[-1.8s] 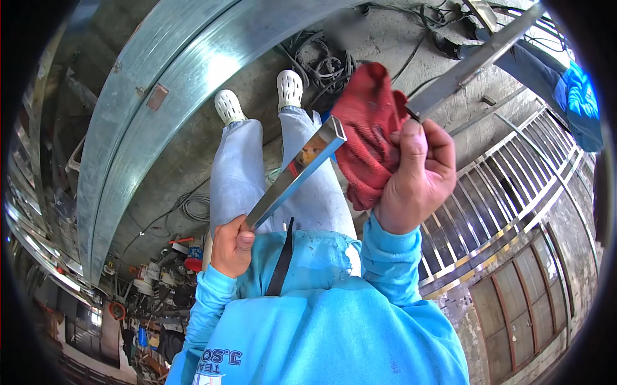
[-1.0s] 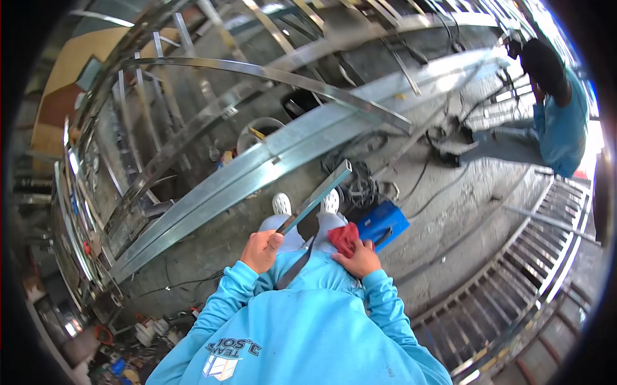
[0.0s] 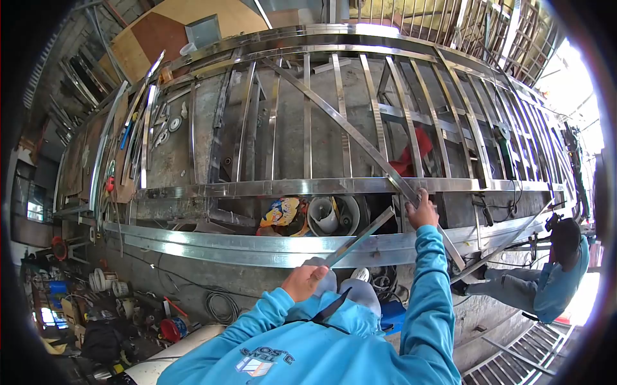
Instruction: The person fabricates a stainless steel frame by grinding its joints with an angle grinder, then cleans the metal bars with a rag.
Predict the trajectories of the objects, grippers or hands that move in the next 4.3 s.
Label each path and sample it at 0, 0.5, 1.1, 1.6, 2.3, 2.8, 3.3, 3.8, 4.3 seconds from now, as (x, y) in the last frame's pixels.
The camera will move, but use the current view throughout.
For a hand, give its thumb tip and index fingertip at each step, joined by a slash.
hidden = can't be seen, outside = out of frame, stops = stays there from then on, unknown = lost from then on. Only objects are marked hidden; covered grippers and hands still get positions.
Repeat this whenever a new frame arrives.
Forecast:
rectangular stainless steel tube: (347, 246) (386, 260) (372, 245) (368, 238) (316, 186) (303, 181) (303, 181) (303, 181) (292, 178)
left hand: (325, 269)/(316, 279) (388, 281)/(354, 287) (395, 257)/(366, 252) (384, 245)/(358, 240) (369, 200)/(347, 189) (388, 125)/(382, 114) unknown
right hand: (408, 204)/(421, 189) (463, 207)/(465, 202) unknown

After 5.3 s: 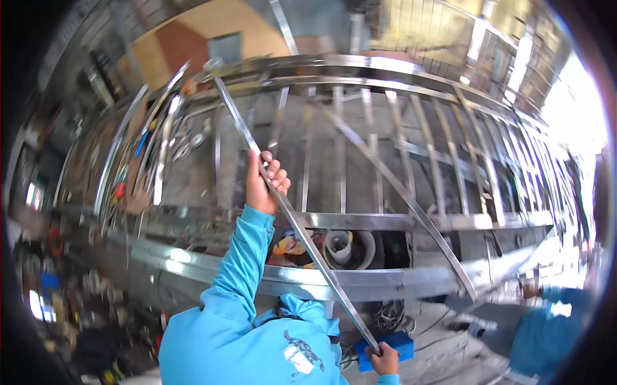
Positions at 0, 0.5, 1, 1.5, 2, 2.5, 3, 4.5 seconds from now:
rectangular stainless steel tube: (289, 214) (417, 287) (382, 316) (362, 319) (366, 315) (364, 316) (357, 311) (367, 336)
left hand: (251, 154)/(269, 161) (438, 350)/(435, 348) (415, 355)/(406, 347) (395, 345)/(385, 344) (411, 340)/(395, 342) (411, 343)/(396, 343) (408, 336)/(394, 343) (411, 328)/(395, 342)
right hand: (366, 349)/(377, 353) (354, 348)/(356, 351) (334, 351)/(326, 354) (326, 357)/(311, 352) (336, 360)/(321, 358) (339, 358)/(323, 355) (327, 348)/(320, 352) (332, 343)/(319, 347)

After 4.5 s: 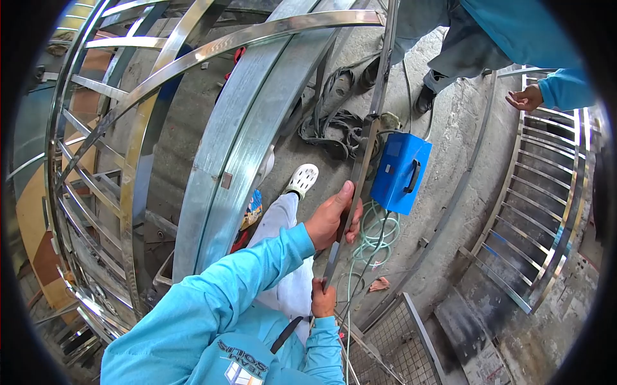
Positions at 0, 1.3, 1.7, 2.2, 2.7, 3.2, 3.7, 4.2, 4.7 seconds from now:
rectangular stainless steel tube: (351, 204) hidden (114, 356) (93, 355) (84, 316) (44, 110) (80, 179) (79, 288) (120, 333)
right hand: (313, 279)/(313, 291) (298, 306)/(315, 281) (187, 306)/(173, 277) (102, 356)/(88, 331) (58, 85)/(62, 71) outside outside unknown

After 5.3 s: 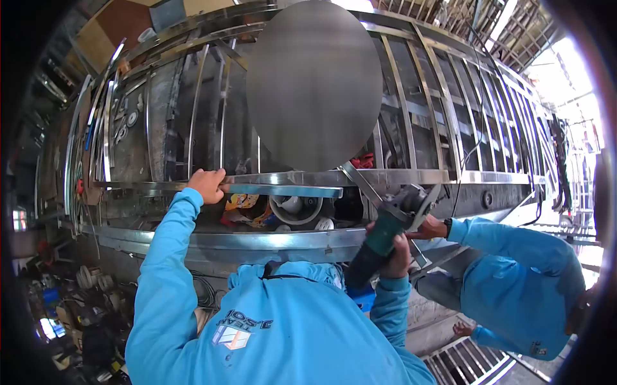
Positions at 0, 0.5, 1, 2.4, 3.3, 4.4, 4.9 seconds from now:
rectangular stainless steel tube: (227, 189) (240, 184) (240, 184) (216, 180) (210, 179) stops
green angle grinder: (386, 234) (379, 227) (415, 232) (356, 215) (355, 213) (350, 213) (349, 213)
left hand: (220, 190)/(219, 183) (315, 244)/(319, 215) (371, 282)/(384, 237) (293, 192)/(299, 176) stops
right hand: (401, 238)/(381, 221) (396, 228)/(374, 215) (430, 233)/(415, 203) (352, 217)/(357, 213) (351, 215)/(356, 209) (346, 216)/(355, 209) (344, 216)/(353, 208)

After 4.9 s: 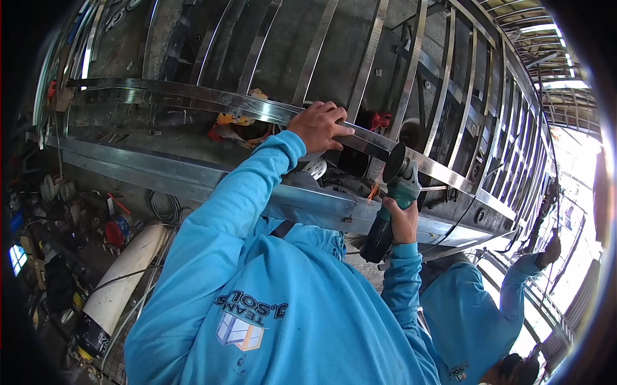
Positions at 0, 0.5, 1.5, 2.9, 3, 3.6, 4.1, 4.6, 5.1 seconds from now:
rectangular stainless steel tube: (246, 107) (243, 108) (341, 137) (442, 194) (442, 194) (388, 151) (386, 143) stops
green angle grinder: (395, 199) (396, 199) (442, 230) (479, 230) (477, 231) (484, 222) (489, 202) stops
left hand: (339, 148)/(352, 132) (339, 148)/(352, 132) (340, 156)/(351, 139) (447, 268)/(442, 237) (444, 268)/(440, 240) (363, 153)/(372, 123) (356, 151)/(363, 133) stops
right hand: (388, 200)/(397, 193) (389, 200)/(397, 193) (441, 230)/(433, 221) (476, 232)/(466, 212) (476, 233)/(467, 216) (482, 214)/(480, 215) (488, 198)/(483, 205) (489, 196)/(483, 203) (487, 203)/(477, 211)

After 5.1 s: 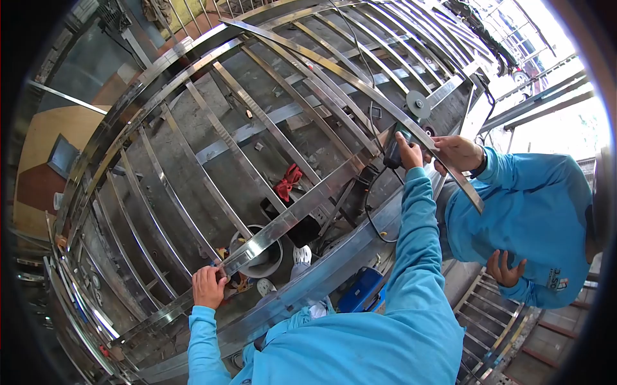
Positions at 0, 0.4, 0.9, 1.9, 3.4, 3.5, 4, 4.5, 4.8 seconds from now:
rectangular stainless steel tube: (214, 276) (197, 294) (183, 313) (318, 363) (308, 347) (308, 347) (310, 348) (310, 351) (313, 347)
left hand: (225, 280)/(216, 271) (210, 301)/(196, 284) (191, 313)/(178, 303) (295, 381)/(288, 381) (289, 377)/(282, 380) (290, 377)/(282, 380) (291, 376)/(284, 379) stops
right hand: (398, 134)/(408, 146) (379, 190)/(397, 186) (275, 318)/(284, 309) (332, 341)/(325, 340) (364, 306)/(363, 307) (364, 307)/(364, 307) (361, 312)/(363, 308) (364, 311)/(368, 308) (370, 314)/(381, 307)

